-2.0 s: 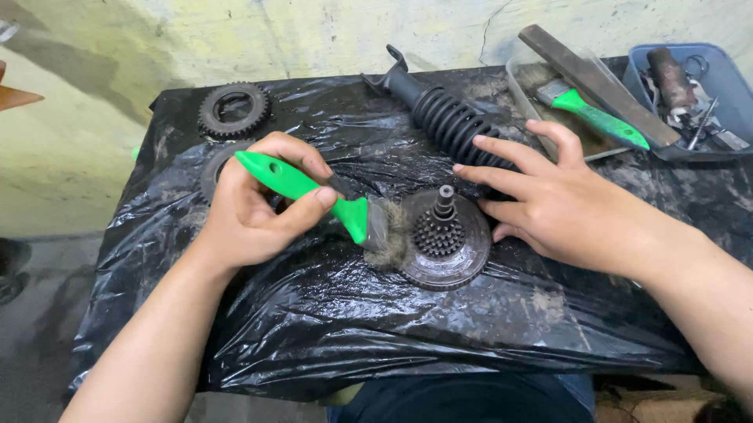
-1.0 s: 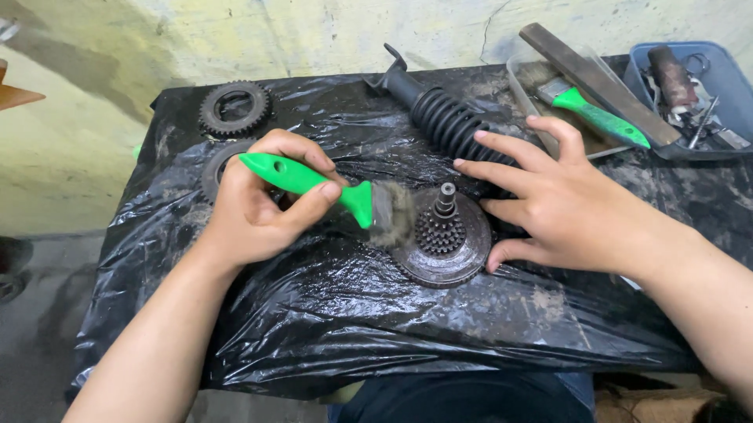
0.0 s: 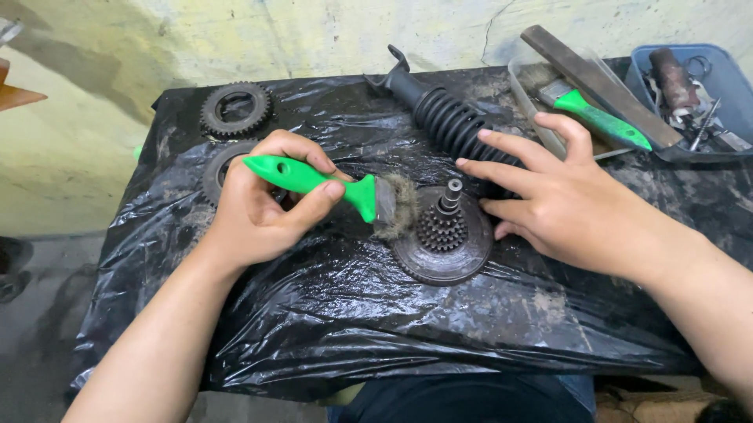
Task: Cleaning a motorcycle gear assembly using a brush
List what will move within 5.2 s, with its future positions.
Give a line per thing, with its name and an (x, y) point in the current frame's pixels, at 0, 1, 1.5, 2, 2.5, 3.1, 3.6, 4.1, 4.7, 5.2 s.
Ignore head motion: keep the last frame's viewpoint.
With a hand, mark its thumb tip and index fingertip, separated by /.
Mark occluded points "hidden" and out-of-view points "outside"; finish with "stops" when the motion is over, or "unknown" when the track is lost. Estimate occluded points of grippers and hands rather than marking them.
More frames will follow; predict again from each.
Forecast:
right hand: (497, 225)/(491, 214) (503, 221)/(500, 222) (498, 245)/(489, 205) (504, 228)/(487, 207) (499, 218)/(496, 215) (510, 224)/(497, 213) (503, 234)/(498, 212) (491, 258)/(500, 213) (502, 246)/(489, 202) (503, 212)/(499, 206)

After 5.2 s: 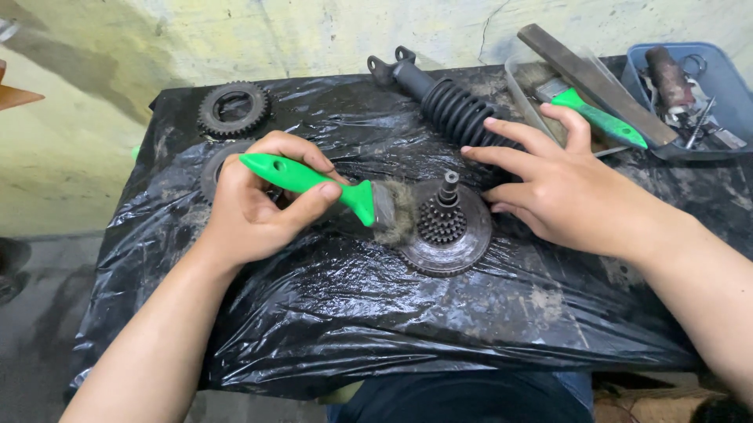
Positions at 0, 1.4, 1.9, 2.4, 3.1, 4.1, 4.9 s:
green-handled paintbrush: (339, 193) (340, 188) (337, 198) (338, 212) (338, 206) (337, 204) (341, 190)
left hand: (336, 186)/(325, 170) (343, 190)/(331, 176) (340, 194)/(326, 193) (344, 209)/(325, 204) (342, 200)/(330, 195) (339, 194)/(329, 189) (346, 190)/(338, 180)
right hand: (500, 210)/(497, 204) (499, 236)/(504, 206) (497, 243)/(486, 192) (497, 241)/(486, 193) (497, 240)/(485, 194) (500, 216)/(491, 191) (497, 237)/(486, 192)

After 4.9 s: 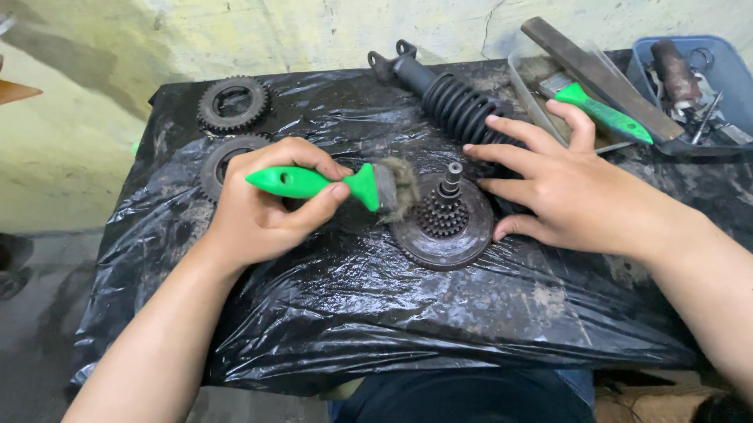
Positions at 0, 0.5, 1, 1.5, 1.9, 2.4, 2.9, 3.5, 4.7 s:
green-handled paintbrush: (341, 187) (337, 194) (339, 186) (336, 193) (335, 190) (339, 206) (336, 190) (339, 199) (339, 198)
right hand: (499, 234)/(487, 189) (500, 229)/(485, 191) (498, 223)/(482, 186) (502, 210)/(488, 197) (503, 209)/(502, 205) (502, 232)/(492, 195) (500, 238)/(480, 185) (496, 243)/(474, 186) (503, 204)/(475, 179)

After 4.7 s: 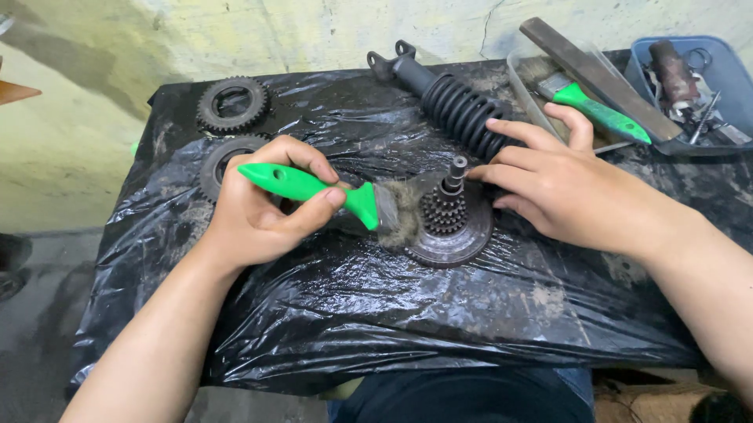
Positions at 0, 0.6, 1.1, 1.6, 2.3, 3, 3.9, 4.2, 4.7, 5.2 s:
left hand: (342, 192)/(329, 181) (340, 191)/(329, 182) (343, 187)/(337, 180) (342, 194)/(332, 181) (343, 191)/(332, 179) (350, 192)/(341, 180) (345, 198)/(340, 190) (348, 202)/(340, 196) (346, 192)/(338, 184) (349, 205)/(338, 201)
right hand: (502, 204)/(474, 178) (492, 249)/(472, 184) (494, 243)/(473, 187) (503, 210)/(469, 185) (491, 250)/(466, 176) (500, 213)/(469, 175) (498, 230)/(471, 175) (488, 251)/(473, 172) stops

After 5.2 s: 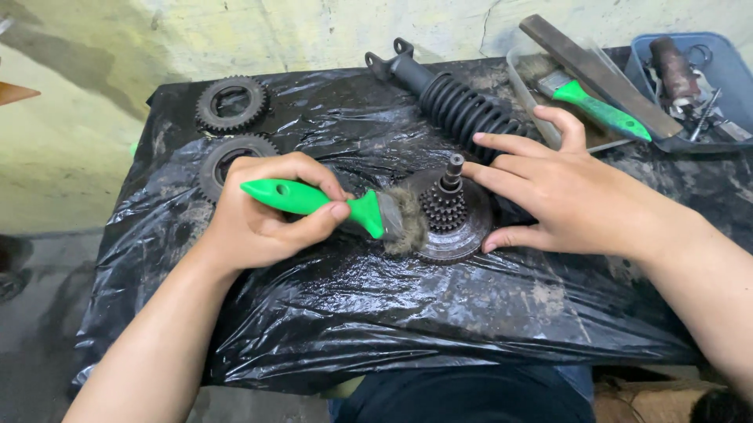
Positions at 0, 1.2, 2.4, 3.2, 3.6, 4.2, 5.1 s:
green-handled paintbrush: (341, 208) (340, 184) (340, 184) (337, 199) (337, 195) (337, 192) (338, 207)
left hand: (347, 205)/(337, 200) (343, 187)/(330, 169) (343, 187)/(330, 171) (340, 192)/(327, 181) (343, 193)/(329, 182) (341, 189)/(328, 177) (343, 202)/(330, 194)
right hand: (486, 249)/(471, 172) (501, 235)/(467, 172) (493, 244)/(468, 174) (491, 239)/(466, 174) (496, 230)/(465, 167) (500, 222)/(464, 166) (498, 221)/(467, 172)

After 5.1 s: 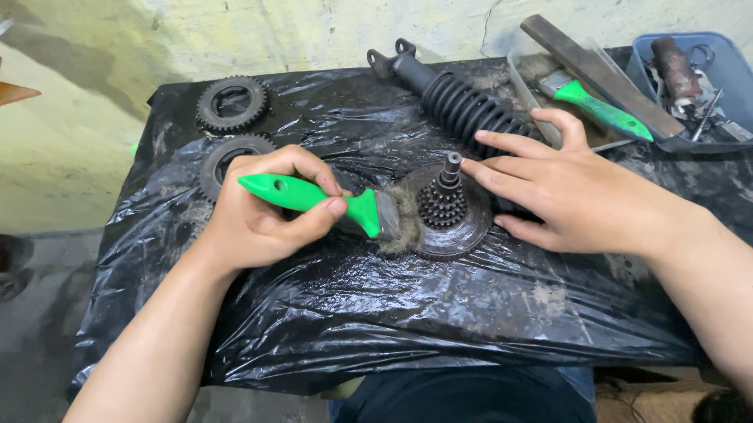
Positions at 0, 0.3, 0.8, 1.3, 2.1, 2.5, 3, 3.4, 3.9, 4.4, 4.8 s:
green-handled paintbrush: (339, 206) (340, 205) (337, 187) (339, 203) (339, 200) (335, 187) (340, 199) (340, 193) (338, 190) (337, 193) (335, 186)
left hand: (344, 201)/(332, 193) (343, 199)/(331, 186) (338, 184)/(325, 171) (343, 200)/(331, 190) (344, 195)/(332, 187) (337, 183)/(326, 174) (344, 195)/(331, 186) (342, 190)/(327, 176) (338, 185)/(325, 172) (339, 187)/(327, 180) (338, 180)/(327, 179)
right hand: (500, 221)/(469, 171) (498, 225)/(467, 169) (499, 231)/(469, 158) (501, 217)/(467, 163) (499, 224)/(471, 179) (495, 241)/(471, 180) (501, 216)/(472, 173) (492, 238)/(471, 179) stops

